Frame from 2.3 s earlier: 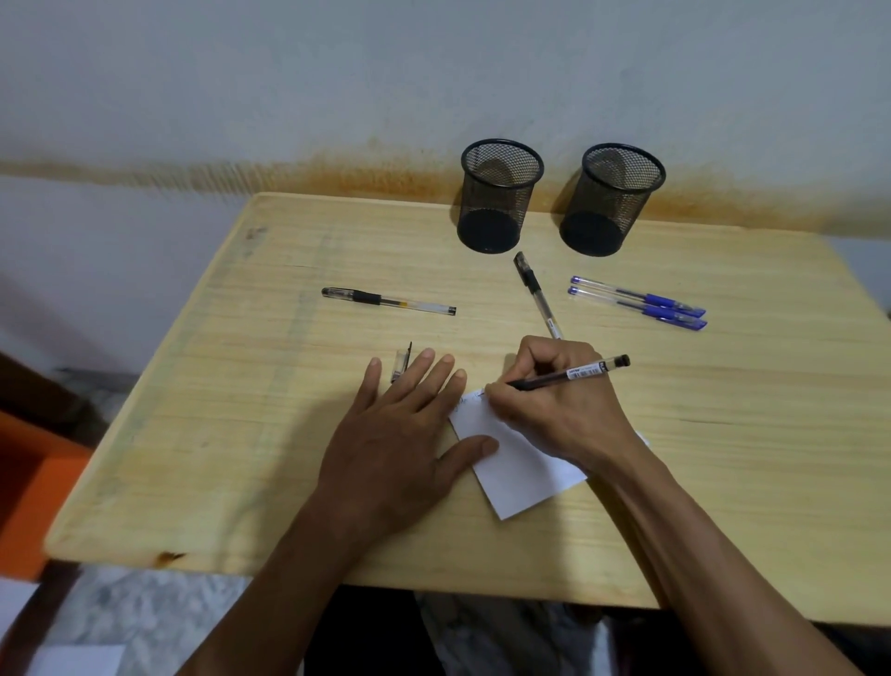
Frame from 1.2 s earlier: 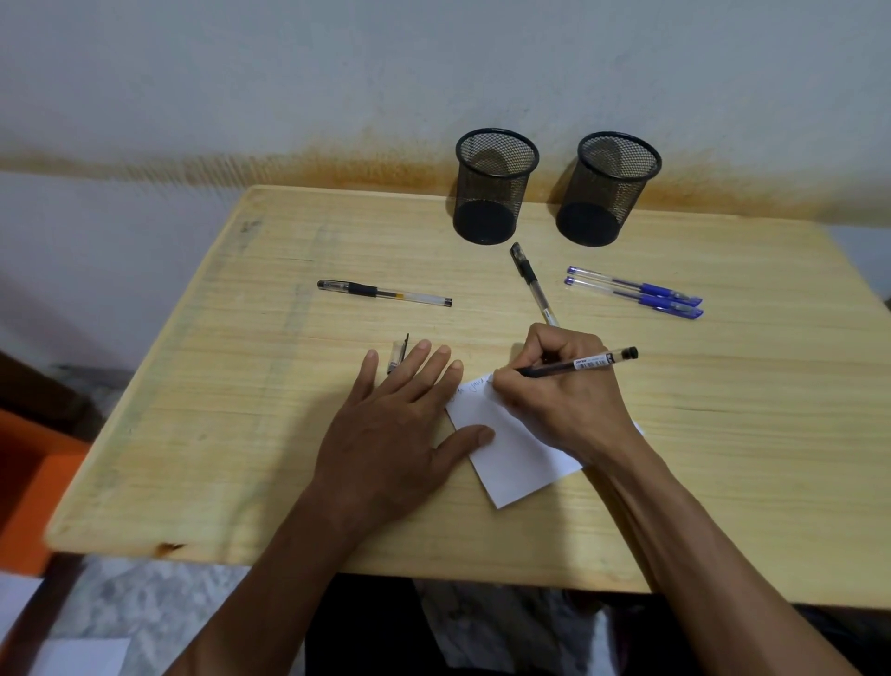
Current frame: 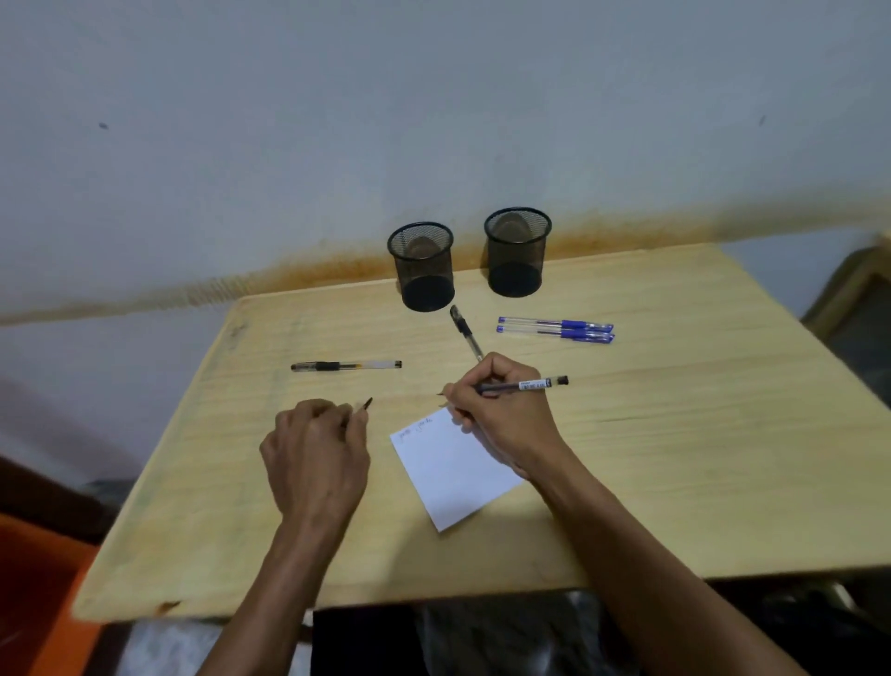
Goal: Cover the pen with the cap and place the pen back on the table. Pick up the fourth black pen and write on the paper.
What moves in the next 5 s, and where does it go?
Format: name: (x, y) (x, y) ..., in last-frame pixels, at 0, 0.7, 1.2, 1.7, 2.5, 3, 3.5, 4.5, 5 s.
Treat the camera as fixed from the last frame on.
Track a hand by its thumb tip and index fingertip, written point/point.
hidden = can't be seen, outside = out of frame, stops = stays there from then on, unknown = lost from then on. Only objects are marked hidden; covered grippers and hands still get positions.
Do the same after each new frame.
black gel pen: (507, 387) (539, 369) (528, 383) (494, 398) (498, 342) (490, 338) stops
black pen cap: (363, 407) (441, 399) (447, 410) (429, 397) (475, 310) stops
black gel pen: (347, 365) (347, 365) (347, 365) (347, 365) (347, 365) (347, 365) (347, 365) (445, 385) (510, 370)
black pen cap: (303, 367) (303, 367) (303, 367) (303, 367) (303, 367) (303, 367) (303, 367) (398, 389) (447, 399)
left hand: (353, 417)/(351, 424) (427, 408)/(441, 393) (439, 413)/(454, 403) (431, 395)/(442, 399) (408, 408)/(383, 394) (411, 424)/(382, 410) (411, 426)/(381, 412) (396, 406)/(383, 372) (451, 403)/(452, 392)
right hand: (450, 391)/(465, 396) (486, 374)/(487, 375) (478, 395)/(479, 400) (497, 398)/(498, 389) (504, 350)/(509, 362) (496, 333)/(508, 337) (435, 323)/(447, 327) (509, 376)/(506, 378) (486, 364)/(484, 374)

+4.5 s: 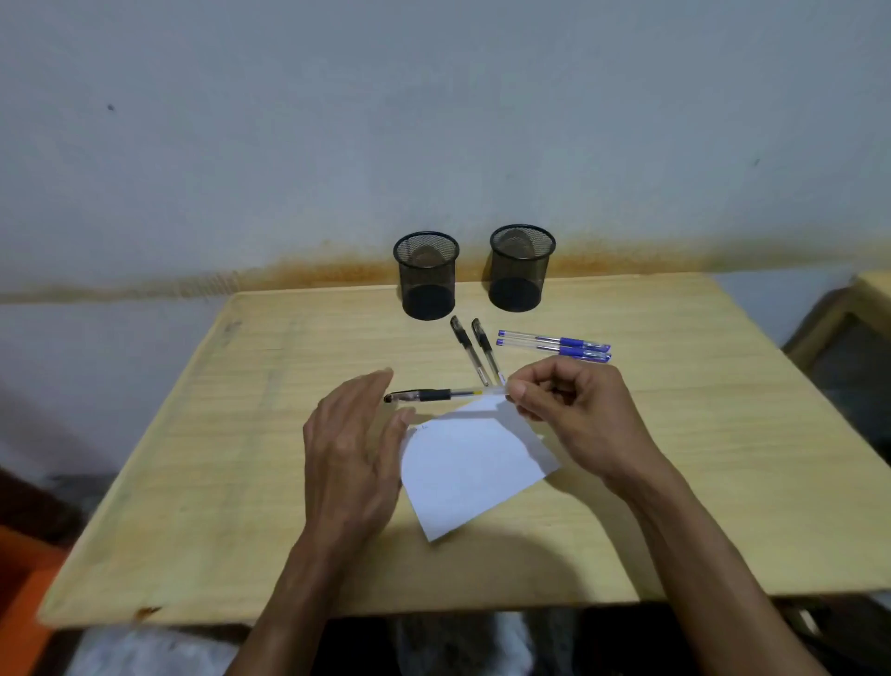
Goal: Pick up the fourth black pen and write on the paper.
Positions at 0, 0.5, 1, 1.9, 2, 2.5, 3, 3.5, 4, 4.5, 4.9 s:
black gel pen: (450, 394) (520, 384) (566, 361) (510, 380) (493, 379) (483, 393) (486, 406) (490, 404) (490, 403) (497, 403) (501, 397)
black pen cap: (402, 396) (454, 409) (387, 377) (413, 376) stops
left hand: (399, 413)/(387, 378) (458, 413)/(457, 403) (381, 379)/(384, 388) (426, 460)/(415, 420) (425, 463)/(413, 415) (435, 468)/(409, 417) (432, 468)/(408, 402) stops
right hand: (514, 389)/(511, 392) (495, 376)/(491, 386) (540, 353)/(533, 365) (453, 389)/(469, 382) (441, 392)/(445, 389) (440, 420)/(443, 413) (442, 423)/(454, 426) (446, 421)/(457, 425) (447, 421)/(461, 424) (450, 421)/(464, 425) (454, 412)/(470, 418)

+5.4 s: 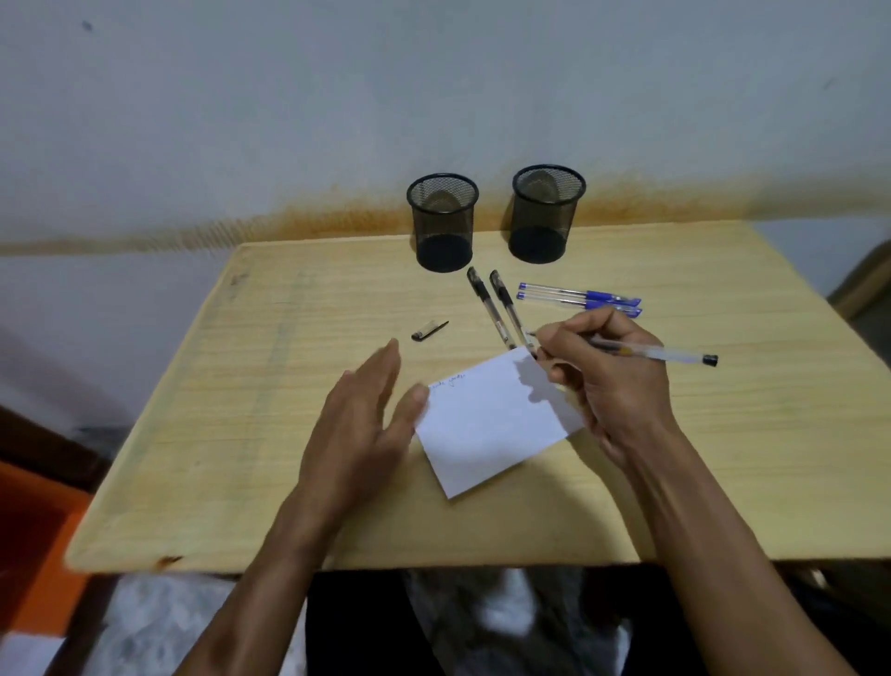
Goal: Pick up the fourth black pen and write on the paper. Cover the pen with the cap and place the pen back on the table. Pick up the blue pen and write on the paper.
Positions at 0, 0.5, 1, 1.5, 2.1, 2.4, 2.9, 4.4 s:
black gel pen: (626, 348) (671, 373) (636, 356) (587, 375) (565, 377) (533, 376) (551, 328) (552, 311)
black pen cap: (429, 330) (436, 328) (439, 335) (475, 392) (468, 381) (460, 351) (523, 299) (533, 281)
blue gel pen: (579, 302) (579, 302) (579, 302) (579, 302) (579, 302) (579, 302) (579, 302) (599, 312)
left hand: (422, 388)/(395, 344) (433, 322)/(413, 325) (428, 343)/(430, 341) (463, 398)/(470, 388) (469, 383)/(477, 378) (465, 353)/(459, 333) (442, 374)/(415, 354) (444, 376)/(414, 357)
right hand: (543, 335)/(564, 334) (600, 368)/(618, 360) (587, 348)/(597, 340) (541, 374)/(545, 369) (565, 379)/(584, 369) (559, 383)/(557, 382) (574, 335)/(573, 344) (609, 295)/(616, 307)

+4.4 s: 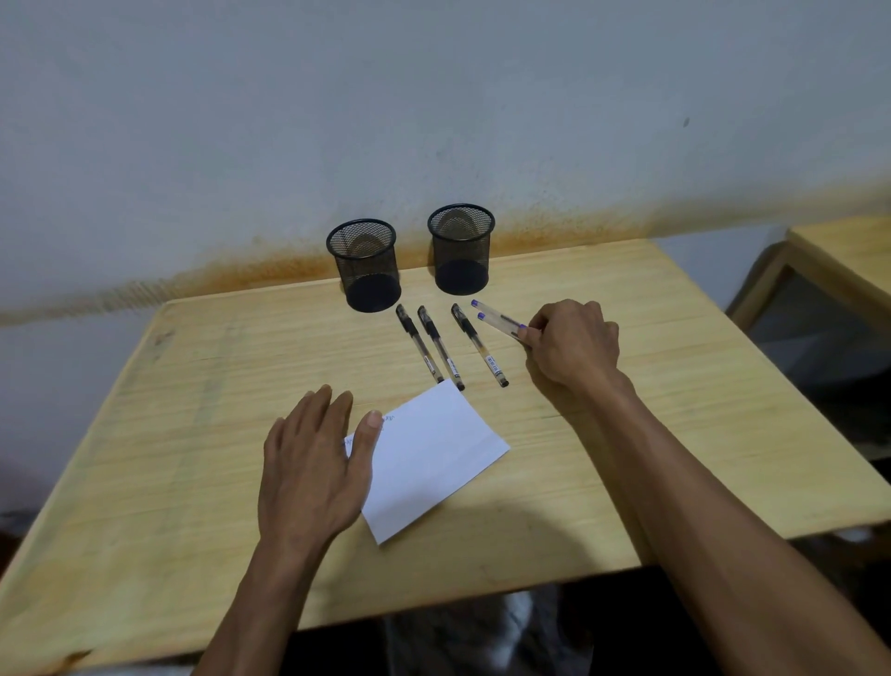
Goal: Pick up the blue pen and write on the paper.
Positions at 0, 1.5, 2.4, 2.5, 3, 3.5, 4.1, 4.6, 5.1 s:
blue gel pen: (521, 336) (553, 287) (472, 365) (461, 366) (454, 376) (454, 377) (458, 377) (461, 377) (479, 365)
blue pen cap: hidden (307, 398) (347, 394) (340, 397) stops
left hand: (369, 418)/(344, 400) (288, 410)/(295, 413) (379, 434)/(372, 410) (386, 446)/(379, 423) (392, 448)/(383, 420) (393, 449)/(383, 413) stops
right hand: (525, 321)/(535, 330) (531, 283)/(523, 297) (428, 389)/(444, 377) (417, 400)/(423, 387) (412, 405)/(422, 398) (412, 409)/(428, 403) (416, 405)/(430, 400) (416, 402)/(434, 400) (427, 385)/(443, 390)

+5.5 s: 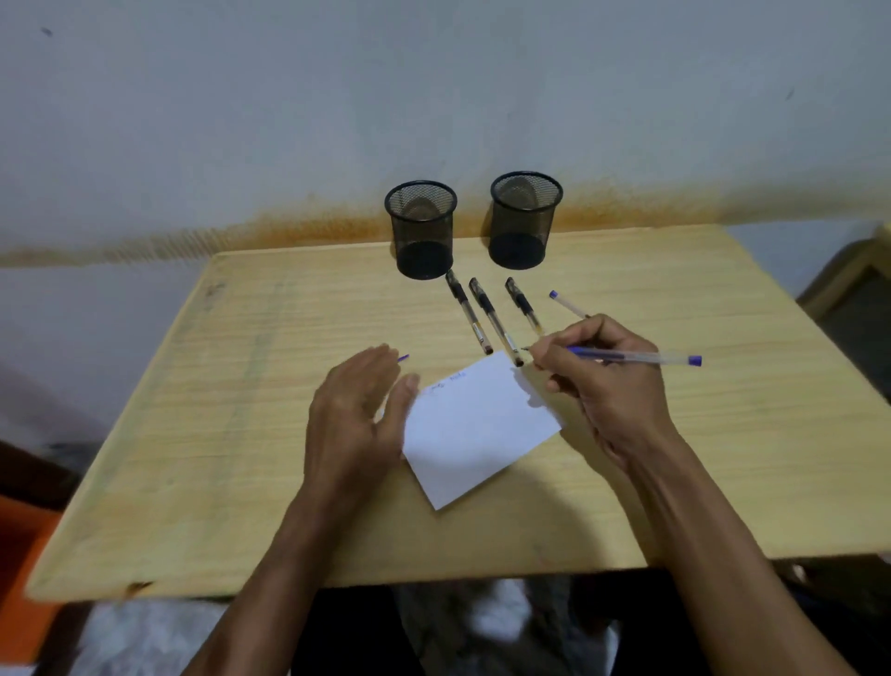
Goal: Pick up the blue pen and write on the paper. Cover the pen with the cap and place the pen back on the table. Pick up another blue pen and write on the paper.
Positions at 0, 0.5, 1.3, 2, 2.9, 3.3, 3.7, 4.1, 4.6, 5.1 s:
blue gel pen: (613, 355) (624, 388) (602, 372) (583, 388) (576, 340) (598, 337) stops
blue pen cap: (401, 358) (388, 361) (481, 388) (497, 395) (558, 312) (586, 300) stops
blue gel pen: (578, 311) (578, 311) (578, 311) (578, 311) (578, 311) (578, 311) (630, 322) (645, 297) (563, 319) (684, 238)
blue pen cap: (644, 355) (644, 355) hidden hidden hidden hidden hidden hidden (483, 355) (366, 379)
left hand: (406, 383)/(398, 363) (385, 367)/(380, 384) (481, 404)/(491, 386) (497, 405)/(509, 402) (472, 389)/(447, 377) (469, 398)/(446, 375) (474, 401)/(440, 373) (457, 375)/(432, 355) (491, 362)/(486, 355) (369, 388)/(376, 412)
right hand: (540, 351)/(558, 349) (563, 389)/(575, 378) (535, 381)/(539, 375) (567, 395)/(589, 378) (595, 336)/(592, 346) (623, 313)/(623, 328) (631, 317)/(638, 330) (643, 304)/(640, 314) (533, 309)/(522, 326) (662, 229)/(643, 241)

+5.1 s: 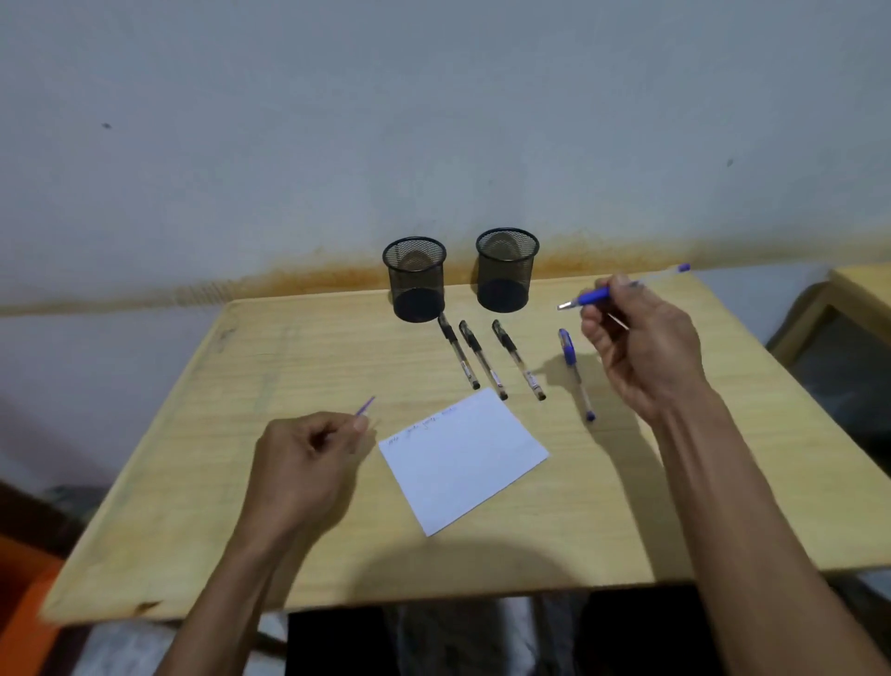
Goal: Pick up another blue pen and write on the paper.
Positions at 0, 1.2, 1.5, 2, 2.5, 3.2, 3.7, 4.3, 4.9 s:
blue gel pen: (625, 286) (485, 374) (480, 371) (468, 375) (463, 374) (470, 379) (474, 378) (541, 380) (662, 418)
blue pen cap: (362, 410) (380, 409) stops
left hand: (365, 419)/(371, 439) (441, 445)/(428, 427) (445, 450)/(444, 421) (454, 457)/(445, 413) (457, 457)/(444, 414) (456, 456)/(445, 414) (456, 456)/(445, 414) (434, 438)/(425, 412) (382, 412)/(375, 432)
right hand: (615, 277)/(598, 288) (469, 409)/(474, 401) (478, 417)/(481, 404) (476, 415)/(485, 412) (479, 417)/(491, 415) (485, 415)/(499, 416) (489, 413)/(503, 416) (504, 385)/(515, 380) (544, 412)/(558, 406)

